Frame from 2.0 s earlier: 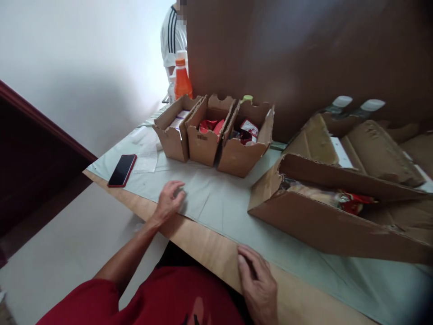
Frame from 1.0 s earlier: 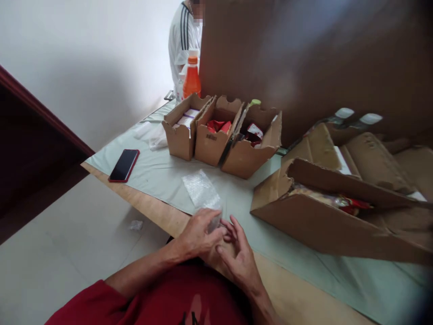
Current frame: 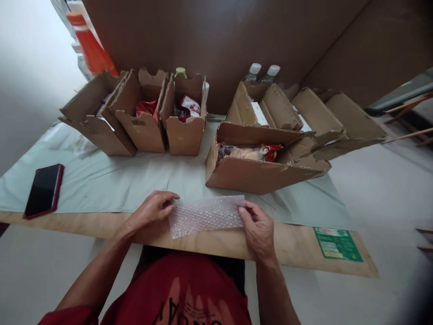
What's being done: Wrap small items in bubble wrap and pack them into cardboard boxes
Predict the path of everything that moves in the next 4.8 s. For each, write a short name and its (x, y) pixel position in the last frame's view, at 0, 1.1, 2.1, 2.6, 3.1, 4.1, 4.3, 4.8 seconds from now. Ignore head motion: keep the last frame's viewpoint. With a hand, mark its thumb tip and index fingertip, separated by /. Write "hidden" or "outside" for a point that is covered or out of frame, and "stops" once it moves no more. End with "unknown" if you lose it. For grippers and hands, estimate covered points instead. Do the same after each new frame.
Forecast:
small bubble wrap sheet: (206, 215) (201, 212) (192, 217) (191, 215) (179, 206) (178, 198) (179, 197) (179, 194)
left hand: (173, 204)/(181, 200) (167, 213)/(171, 202) (167, 187)/(170, 179) (172, 185)/(176, 176) (175, 180)/(181, 171) (172, 221)/(179, 215) (172, 215)/(177, 206) (172, 211)/(176, 199)
right hand: (239, 206)/(234, 203) (237, 216)/(234, 209) (211, 230)/(213, 209) (211, 229)/(203, 218) (185, 244)/(178, 228) (190, 221)/(186, 214) (195, 217)/(191, 211) (192, 220)/(182, 212)

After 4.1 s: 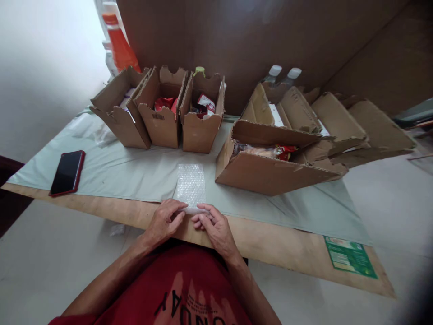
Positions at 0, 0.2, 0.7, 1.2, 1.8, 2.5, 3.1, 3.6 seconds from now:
small bubble wrap sheet: (191, 190) (192, 189) (192, 187) (192, 186) (190, 185) (190, 188) (189, 190) (185, 203)
left hand: (182, 213)/(188, 208) (181, 208)/(186, 200) (182, 204)/(186, 193) (183, 209)/(188, 203) (180, 193)/(185, 189) (181, 194)/(185, 191) (178, 192)/(181, 186) (188, 202)/(187, 195)
right hand: (200, 214)/(195, 208) (204, 211)/(200, 205) (200, 214)/(191, 206) (200, 208)/(192, 208) (203, 208)/(195, 202) (204, 196)/(199, 190) (200, 196)/(193, 195) (199, 205)/(192, 205)

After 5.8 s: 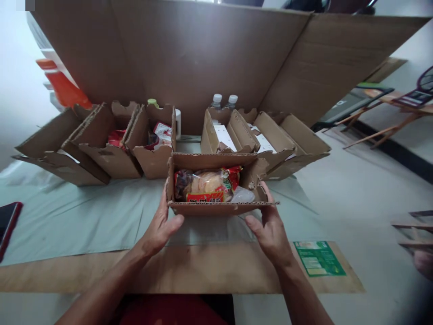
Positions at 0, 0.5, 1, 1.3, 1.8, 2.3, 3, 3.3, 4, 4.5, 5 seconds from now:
cardboard box with biscuit packet: (218, 185) (237, 191) (231, 193) (185, 192) (181, 188) (199, 161) (191, 131) stops
cardboard box with dark red and white packets: (154, 141) (154, 141) (154, 141) (154, 141) (154, 141) (154, 141) (154, 141) (154, 140) (177, 202) (188, 193) (220, 174)
left hand: (180, 214)/(173, 179) (173, 230)/(166, 178) unknown
right hand: (244, 213)/(260, 181) (273, 220)/(276, 196) (268, 213)/(273, 195) (222, 183)/(227, 167) (208, 182)/(206, 165) (208, 182)/(205, 179) (185, 181)/(184, 172) (162, 154)/(158, 143) (222, 215)/(220, 205) (208, 232)/(216, 205) (224, 210)/(229, 202)

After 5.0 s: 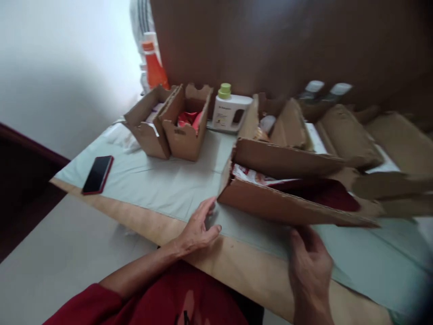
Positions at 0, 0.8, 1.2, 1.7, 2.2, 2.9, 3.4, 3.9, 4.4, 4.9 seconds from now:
cardboard box with dark red and white packets: (294, 185) (282, 186) stops
long bubble wrap strip: hidden (119, 136) (128, 138) (118, 129) (121, 169) (165, 199) (164, 201) (210, 237) (229, 241) (229, 238)
bubble wrap sheet: hidden hidden hidden (122, 133) (135, 170) (174, 186) (175, 184) (145, 171) (138, 169) (138, 169)
left hand: (217, 228)/(218, 199) (128, 147)/(129, 140) (129, 142)/(130, 135) (117, 138)/(108, 121) (156, 201)/(152, 179) (165, 199)/(173, 193) (158, 176)/(162, 177) (128, 154)/(130, 154) (183, 218)/(192, 214) (201, 237)/(211, 218)
right hand: (290, 227)/(294, 219) (219, 237)/(217, 228) (220, 236)/(218, 226) (220, 235)/(219, 227) (210, 231)/(209, 221) (200, 209)/(195, 198) (191, 206)/(188, 207) (255, 244)/(253, 240) (285, 252)/(286, 239) (224, 244)/(225, 225)

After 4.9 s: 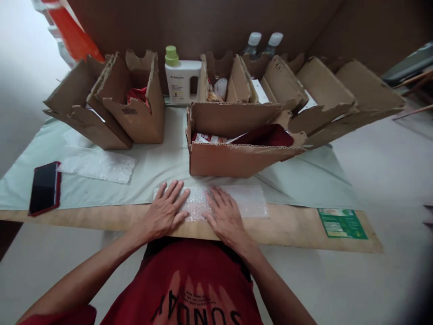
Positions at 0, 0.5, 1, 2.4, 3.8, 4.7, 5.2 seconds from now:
long bubble wrap strip: (208, 202) (211, 203) (209, 207) (209, 195) (173, 194) (174, 178) (173, 179)
left hand: (186, 210)/(190, 191) (173, 202)/(177, 187) (163, 198)/(164, 198) (168, 204)/(173, 192) (161, 172)/(167, 161) (161, 205)/(162, 190) (163, 215)/(170, 207)
right hand: (206, 208)/(204, 192) (256, 197)/(253, 184) (257, 200)/(255, 197) (258, 209)/(255, 199) (179, 238)/(168, 232) (190, 217)/(181, 207) (186, 208)/(176, 206)

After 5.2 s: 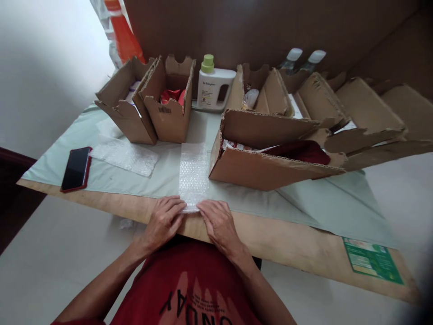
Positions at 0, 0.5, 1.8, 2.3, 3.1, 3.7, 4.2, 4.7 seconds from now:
long bubble wrap strip: (194, 180) (195, 183) (188, 194) (189, 190) (191, 210) (196, 202) (208, 202) (204, 213)
left hand: (180, 213)/(188, 207) (181, 200)/(185, 192) (179, 204)/(182, 197) (172, 205)/(169, 193) (188, 208)/(186, 190) (190, 205)/(189, 198) (204, 222)/(212, 212) (200, 196)/(195, 183)
right hand: (203, 211)/(193, 207) (202, 212)/(196, 203) (202, 210)/(199, 199) (199, 205)/(194, 197) (198, 220)/(197, 206) (220, 207)/(219, 198) (211, 212)/(211, 198) (211, 219)/(205, 208)

